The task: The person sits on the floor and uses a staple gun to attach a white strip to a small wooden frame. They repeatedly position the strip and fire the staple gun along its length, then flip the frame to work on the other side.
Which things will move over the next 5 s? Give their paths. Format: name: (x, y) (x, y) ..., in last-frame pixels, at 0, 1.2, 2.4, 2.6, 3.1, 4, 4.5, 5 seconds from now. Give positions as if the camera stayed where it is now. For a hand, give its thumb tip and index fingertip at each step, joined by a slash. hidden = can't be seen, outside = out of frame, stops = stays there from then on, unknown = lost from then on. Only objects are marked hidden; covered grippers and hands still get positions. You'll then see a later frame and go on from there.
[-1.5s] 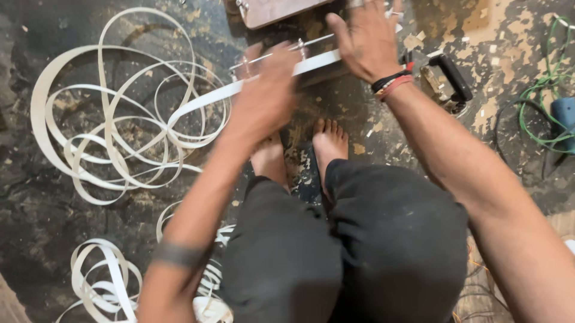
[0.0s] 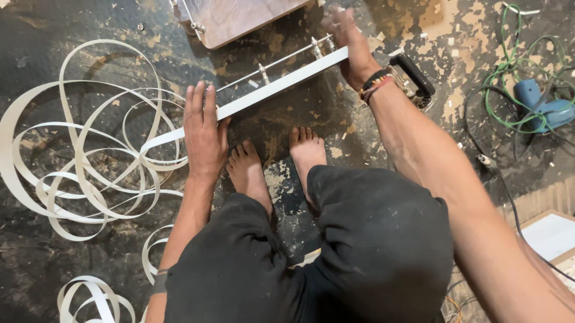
wooden shelf board with metal rail: (280, 88) (280, 84) (282, 70) (265, 77) (251, 79) (280, 58) stops
long white edge banding strip: (144, 151) (141, 153) (85, 161) (88, 162) (74, 166) (73, 152) (66, 159) (57, 164)
metal iron with black handle: (409, 79) (409, 79) (409, 79) (409, 79) (409, 79) (392, 88) (373, 75) (365, 15)
left hand: (226, 118)/(211, 87) (227, 117)/(210, 83) (261, 84)/(252, 65) (230, 94)/(216, 71) (205, 94)/(193, 69) (264, 57)/(258, 50) (264, 55)/(259, 52) (267, 52)/(258, 47)
right hand: (347, 11)/(330, 4) (350, 1)/outside (306, 66)/(314, 34) (305, 67)/(314, 33) (296, 57)/(297, 37) (391, 52)/(408, 49) (402, 22)/(389, 36) outside

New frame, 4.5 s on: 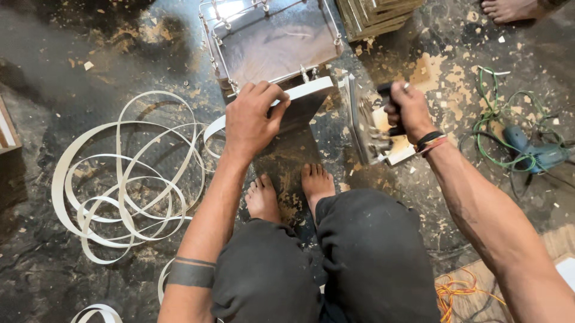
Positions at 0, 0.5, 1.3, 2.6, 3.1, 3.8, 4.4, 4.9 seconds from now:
wooden shelf board with metal rail: (298, 104) (298, 102) (301, 104) (291, 112) (258, 126) (268, 117) (254, 135) (253, 136)
long white edge banding strip: (130, 175) (122, 179) (125, 183) (119, 190) (113, 194) stops
metal iron with black handle: (373, 121) (360, 74) (362, 83) (337, 90) (284, 107) (329, 83) (241, 121) hidden
left hand: (286, 103)/(282, 100) (288, 100)/(281, 97) (289, 103)/(281, 99) (285, 101)/(281, 96) (245, 112)/(235, 101) (246, 109)/(235, 99) (230, 122)/(225, 110) (240, 122)/(234, 111)
right hand: (393, 82)/(384, 92) (359, 19)/(364, 30) (374, 21)/(373, 44) (341, 38)/(340, 39) (269, 52)/(274, 51) (334, 31)/(323, 29) (221, 66)/(224, 61) unknown

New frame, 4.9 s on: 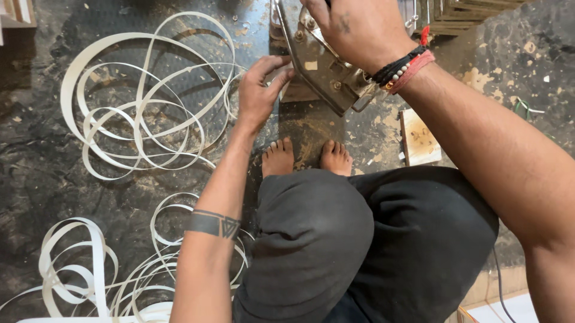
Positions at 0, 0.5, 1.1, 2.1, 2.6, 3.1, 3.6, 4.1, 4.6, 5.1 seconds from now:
wooden shelf board with metal rail: (299, 92) (301, 93) (297, 94) (301, 95) (306, 95) (306, 89) (327, 79) (328, 83) (331, 78) (330, 83)
long white edge banding strip: (142, 100) (147, 99) (150, 96) (150, 95) (142, 100) (150, 96) (163, 94) (175, 88) (167, 91) (154, 94)
metal iron with black handle: hidden hidden (328, 51) (326, 50) (296, 57) (340, 54) (432, 65) (411, 123) (415, 139) (415, 139)
left hand: (291, 73)/(288, 59) (289, 72)/(287, 59) (286, 71)/(283, 58) (286, 75)/(284, 63) (285, 82)/(284, 67) (287, 72)/(285, 60) (279, 75)/(277, 64) (275, 80)/(274, 68) (279, 75)/(278, 64) (294, 76)/(294, 64)

